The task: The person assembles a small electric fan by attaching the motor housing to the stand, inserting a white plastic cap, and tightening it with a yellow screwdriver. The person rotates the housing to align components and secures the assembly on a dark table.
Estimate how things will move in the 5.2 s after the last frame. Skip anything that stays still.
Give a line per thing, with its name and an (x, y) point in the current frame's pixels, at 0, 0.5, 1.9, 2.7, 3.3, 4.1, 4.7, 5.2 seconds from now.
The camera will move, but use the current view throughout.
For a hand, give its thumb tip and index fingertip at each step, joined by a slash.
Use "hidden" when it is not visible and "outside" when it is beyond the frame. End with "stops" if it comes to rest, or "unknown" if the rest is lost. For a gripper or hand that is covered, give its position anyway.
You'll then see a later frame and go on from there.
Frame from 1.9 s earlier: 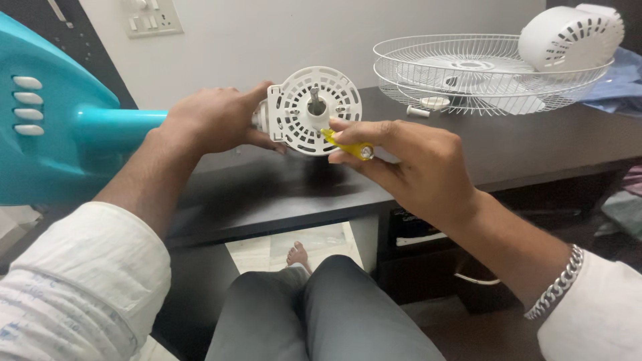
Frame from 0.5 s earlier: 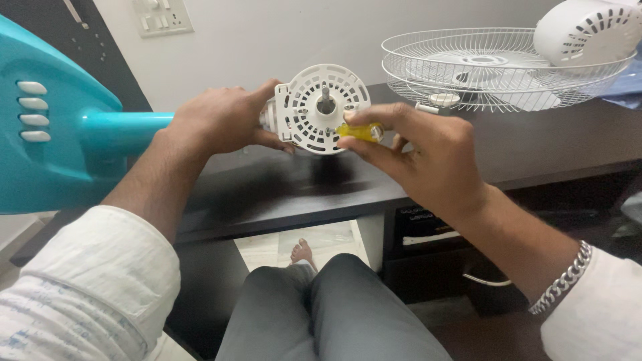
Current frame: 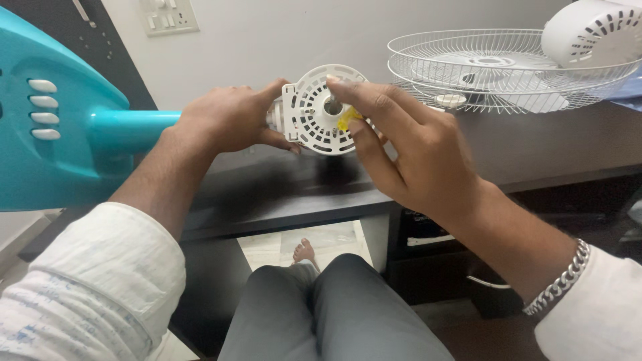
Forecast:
yellow screwdriver: (348, 119) (353, 106) (339, 118) (335, 115) (336, 115) (338, 115) (338, 111) (335, 106)
right hand: (348, 124)/(338, 86) (357, 109)/(346, 69) (338, 114)/(326, 85) (333, 120)/(321, 83) (324, 118)/(310, 86) (323, 131)/(315, 104) (334, 115)/(321, 87) (328, 112)/(314, 77)

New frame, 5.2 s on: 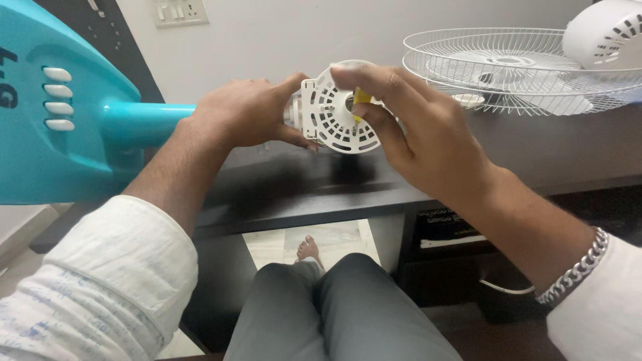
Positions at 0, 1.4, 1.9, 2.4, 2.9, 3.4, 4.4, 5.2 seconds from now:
yellow screwdriver: (360, 101) (354, 103) (352, 100) (345, 80) (350, 73) (338, 86) (328, 70) hidden
right hand: (352, 107)/(340, 71) (341, 121)/(346, 81) (342, 119)/(341, 68) (346, 76)/(337, 15) (343, 82)/(322, 27) (344, 76)/(321, 32) (317, 80)/(305, 44) (314, 105)/(301, 72)

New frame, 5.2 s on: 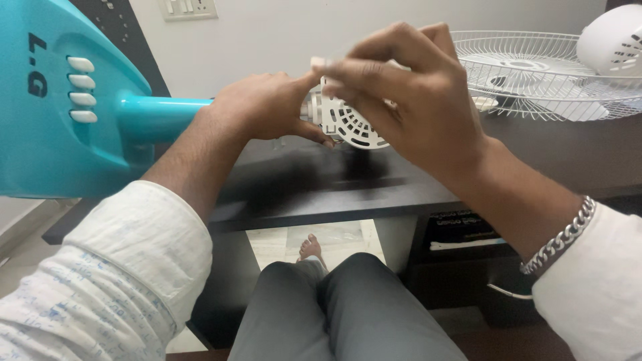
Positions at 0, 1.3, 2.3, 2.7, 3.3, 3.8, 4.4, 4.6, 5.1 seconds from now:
teal fan stand with white motor housing: (166, 115) (165, 116) (165, 116) (167, 116) (163, 116) (166, 116) (165, 116) (161, 117) (138, 128)
yellow screwdriver: hidden (352, 70) (345, 62) (352, 66) (350, 66) (351, 63) (363, 59) (373, 44) (521, 44)
left hand: (327, 147)/(317, 78) (327, 148)/(317, 79) (330, 147)/(319, 77) (329, 150)/(316, 81) (328, 150)/(316, 79) (330, 149)/(317, 83) (330, 149)/(317, 74) (329, 147)/(315, 77) (320, 129)/(308, 90)
right hand: (332, 103)/(322, 70) (347, 71)/(332, 38) (344, 73)/(328, 52) (334, 79)/(338, 52) (348, 73)/(330, 36) (344, 78)/(338, 35) (345, 71)/(353, 39) (374, 63)/(380, 36) (520, 62)/(533, 56)

